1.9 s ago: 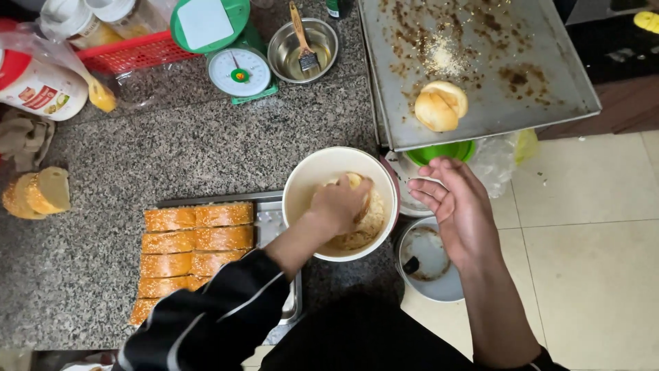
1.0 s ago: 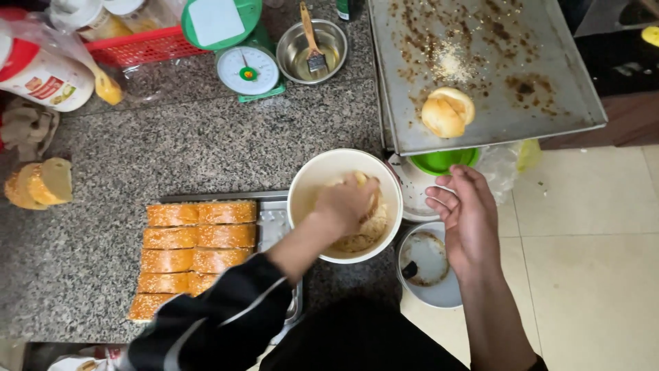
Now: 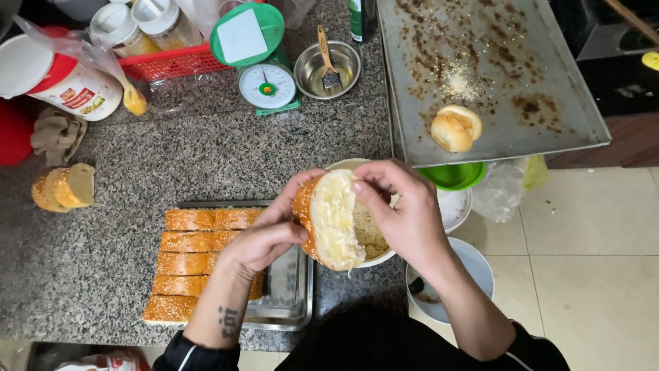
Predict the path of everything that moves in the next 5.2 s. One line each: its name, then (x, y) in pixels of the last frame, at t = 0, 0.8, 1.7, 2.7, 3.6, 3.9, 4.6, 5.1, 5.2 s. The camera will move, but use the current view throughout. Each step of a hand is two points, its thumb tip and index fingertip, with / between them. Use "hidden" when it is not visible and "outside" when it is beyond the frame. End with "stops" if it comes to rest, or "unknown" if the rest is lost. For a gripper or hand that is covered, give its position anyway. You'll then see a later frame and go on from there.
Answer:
sesame bread slice: (328, 220) (312, 232) (209, 312) (234, 312) (214, 315) stops
sesame bread slice: (46, 192) (46, 192) (46, 192) (46, 192) (46, 192) (46, 192) (40, 179) outside (6, 205)
left hand: (299, 235)/(320, 172) (289, 250)/(300, 185) (202, 342)/(183, 293) (223, 323)/(214, 309) (109, 314)/(97, 308) (51, 239)/(58, 244) (43, 174)/(47, 201) outside (20, 207)/(9, 179)
right hand: (356, 183)/(354, 174) (321, 238)/(349, 186) (238, 310)/(249, 260) (251, 313)/(267, 312) (258, 292)/(264, 290) (250, 228)/(251, 223) (331, 221)/(328, 224) (248, 236)/(248, 218) (220, 248)/(222, 221)

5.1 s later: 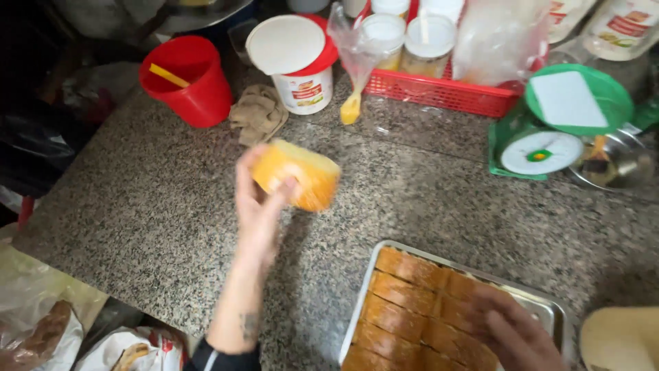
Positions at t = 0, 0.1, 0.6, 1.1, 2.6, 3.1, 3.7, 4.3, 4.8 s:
sesame bread slice: (297, 176) (361, 220) outside outside outside outside outside outside outside
left hand: (294, 182)/(264, 148) (347, 222)/(316, 176) outside outside outside outside outside outside (619, 370)/(641, 338)
right hand: (493, 321)/(481, 293) (483, 332)/(476, 293) outside outside outside outside outside outside outside

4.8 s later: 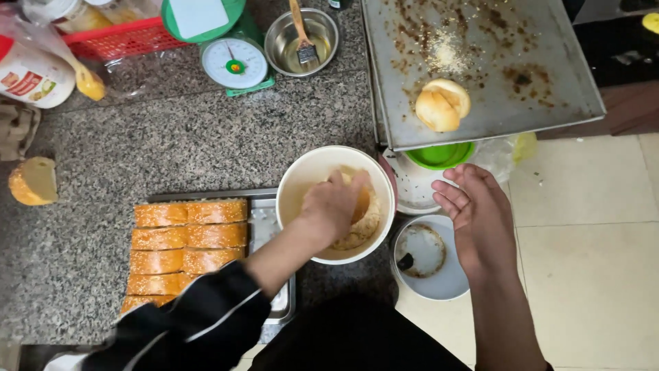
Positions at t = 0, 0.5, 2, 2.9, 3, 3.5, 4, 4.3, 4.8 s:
sesame bread slice: (356, 196) (360, 198) (296, 220) (270, 262) (250, 254) (203, 252) (263, 225) stops
left hand: (339, 224)/(350, 192) (343, 216)/(354, 191) (278, 251)/(274, 183) (261, 290)/(246, 216) (238, 287)/(213, 220) (215, 294)/(194, 269) (262, 265)/(270, 248) (257, 259)/(269, 240) (53, 256)/(72, 236)
right hand: (467, 172)/(459, 171) (468, 169)/(458, 167) (336, 236)/(332, 222) (289, 276)/(310, 201) (308, 255)/(322, 200) (224, 240)/(232, 213) (262, 208)/(271, 200) (264, 203)/(275, 195) (246, 182)/(263, 171)

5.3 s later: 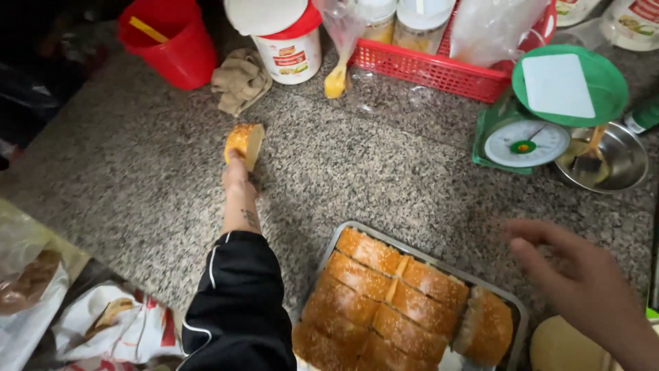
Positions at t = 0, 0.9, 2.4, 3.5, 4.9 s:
sesame bread slice: (244, 145) (361, 185) outside outside outside
left hand: (231, 148)/(244, 166) (332, 182)/(320, 148) outside outside outside
right hand: (516, 246)/(505, 233) (509, 293)/(507, 254) outside outside outside

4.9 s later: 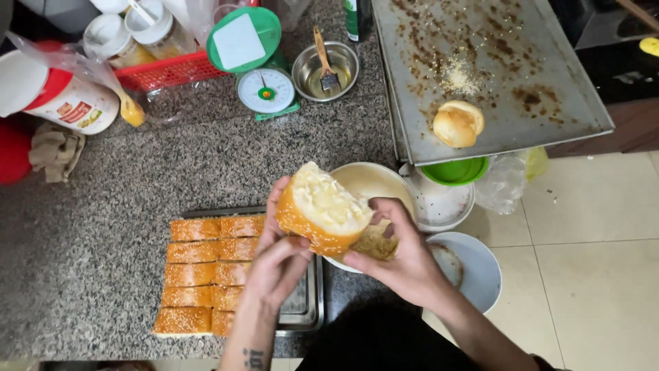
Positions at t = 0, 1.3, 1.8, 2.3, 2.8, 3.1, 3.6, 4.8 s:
sesame bread slice: (322, 210) (384, 216) (381, 223) (373, 214) (345, 222) (331, 225) (312, 226) (300, 237)
left hand: (306, 250)/(284, 178) (356, 235)/(383, 201) (360, 239)/(387, 203) (355, 245)/(370, 200) (309, 251)/(306, 199) (302, 256)/(295, 192) (288, 255)/(282, 192) (288, 262)/(275, 202)
right hand: (348, 257)/(366, 208) (469, 173)/(460, 164) (464, 173)/(455, 170) (470, 176)/(457, 171) (346, 189)/(335, 170) (373, 187)/(363, 184) (361, 246)/(360, 247) (349, 240)/(341, 241)

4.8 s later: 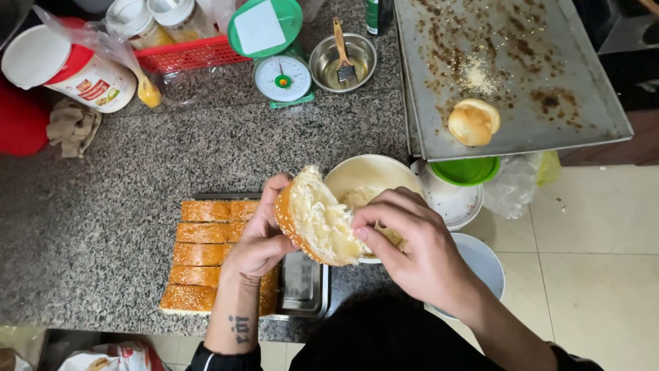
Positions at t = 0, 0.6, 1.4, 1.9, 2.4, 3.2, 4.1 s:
sesame bread slice: (317, 217) (317, 224) (266, 268) (295, 281) (289, 284) (288, 293) (288, 293)
left hand: (298, 247)/(289, 188) (296, 252)/(287, 188) (275, 311)/(243, 283) (306, 333)/(305, 308) (294, 334)/(303, 311) (147, 246)/(215, 209) (204, 265)/(230, 219)
right hand: (362, 227)/(354, 227) (343, 221)/(358, 184) (294, 272)/(298, 248) (308, 260)/(310, 245) (306, 267)/(311, 250) (466, 198)/(469, 187) (164, 321)/(175, 233)

